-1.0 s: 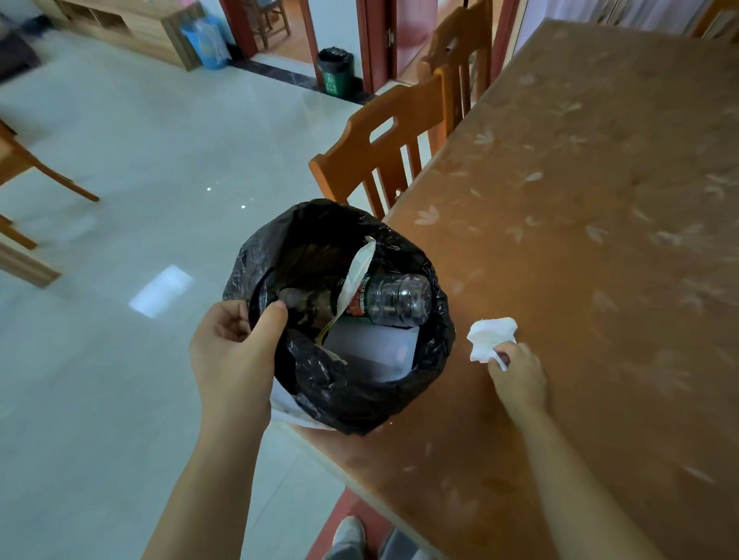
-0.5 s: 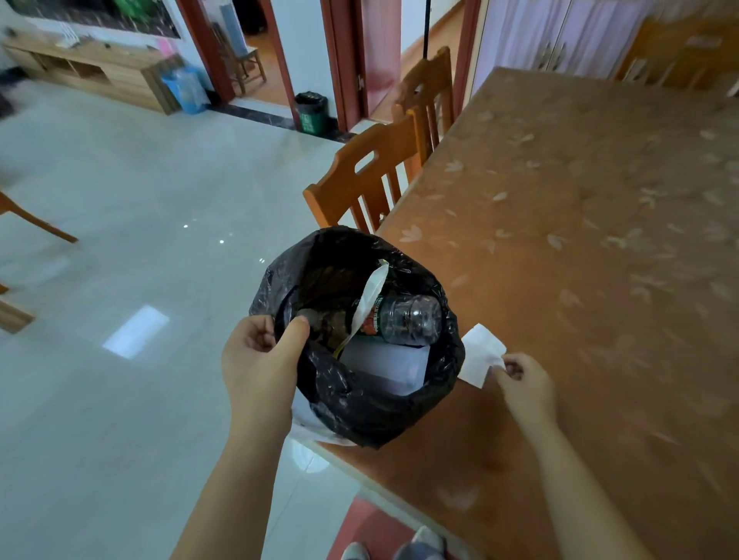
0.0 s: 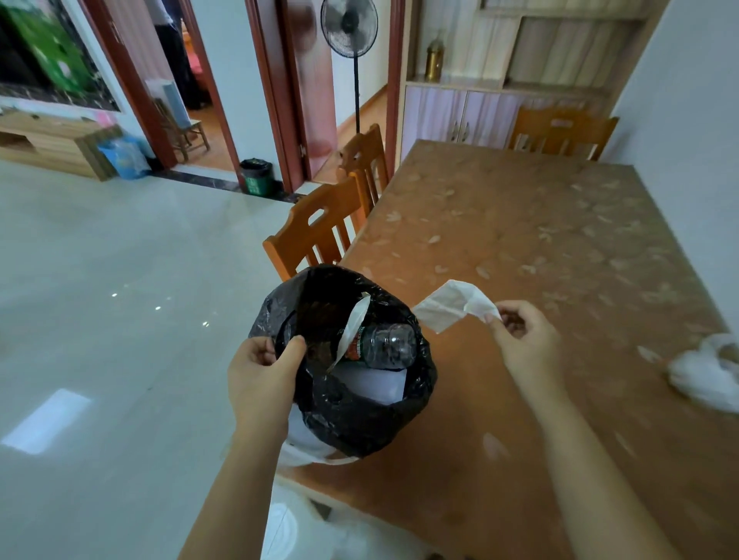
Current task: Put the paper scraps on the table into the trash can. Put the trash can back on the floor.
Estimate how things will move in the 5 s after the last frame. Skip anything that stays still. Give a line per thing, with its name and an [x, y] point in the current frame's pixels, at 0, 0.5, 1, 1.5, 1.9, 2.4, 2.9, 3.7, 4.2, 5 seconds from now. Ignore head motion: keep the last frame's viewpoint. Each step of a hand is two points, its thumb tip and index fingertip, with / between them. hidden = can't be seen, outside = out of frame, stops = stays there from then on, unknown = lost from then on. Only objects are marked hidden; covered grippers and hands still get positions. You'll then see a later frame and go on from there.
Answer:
trash can with black liner: [344, 363] [371, 364] [393, 402] [538, 418] [696, 386] [702, 369] [699, 378] [676, 437] [655, 433] [493, 447]
white paper tissue: [453, 305] [421, 305] [405, 424] [552, 445] [712, 409] [717, 390] [714, 400] [692, 459] [678, 462] [525, 471]
crumpled white plastic bag: [708, 375] [708, 375] [708, 375] [708, 375] [708, 375] [716, 376] [723, 392] outside [669, 383] [428, 447]
left hand: [299, 338]/[277, 357] [323, 328]/[303, 349] [340, 373]/[323, 389] [484, 380]/[454, 391] [649, 358]/[611, 370] [653, 345]/[640, 359] [647, 354]/[644, 367] [611, 393]/[593, 409] [589, 386]/[569, 406] [426, 468]/[424, 487]
right hand: [486, 314]/[488, 310] [482, 275]/[481, 270] [508, 419]/[504, 401] [692, 475]/[689, 457] outside outside outside outside outside [588, 406]/[575, 385]

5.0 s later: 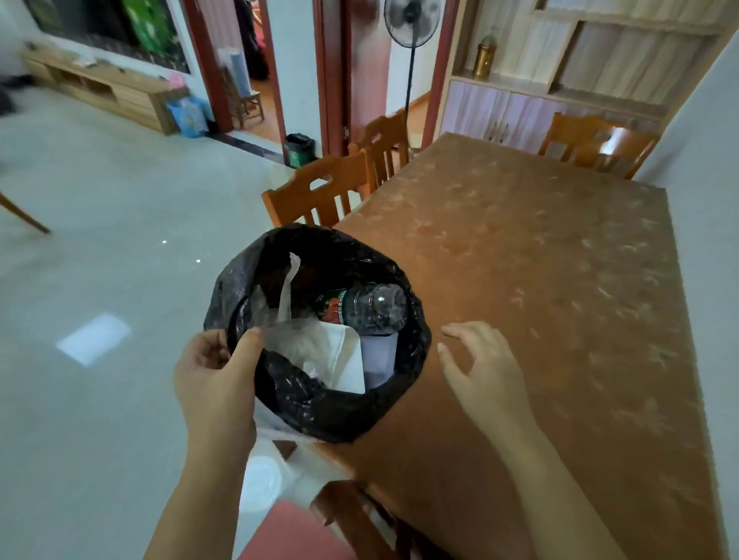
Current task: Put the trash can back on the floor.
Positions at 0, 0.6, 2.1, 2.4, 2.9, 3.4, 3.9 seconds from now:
trash can with black liner: [320, 334] outside outside [7, 199] [131, 179] [219, 209] [248, 255]
white paper tissue: [341, 357] [28, 506] outside [11, 204] [131, 184] [220, 212] [247, 258]
crumpled white plastic bag: [296, 344] outside outside [14, 210] [128, 188] [212, 214] [242, 257]
left hand: [257, 329]/[251, 342] outside outside outside [114, 178]/[101, 177] [200, 210]/[197, 209] [232, 253]/[232, 252]
right hand: [440, 343]/[440, 328] [198, 412]/[201, 394] [56, 230]/[62, 227] [48, 189]/[52, 187] [164, 182]/[169, 182] [227, 210]/[231, 212] [249, 253]/[252, 254]

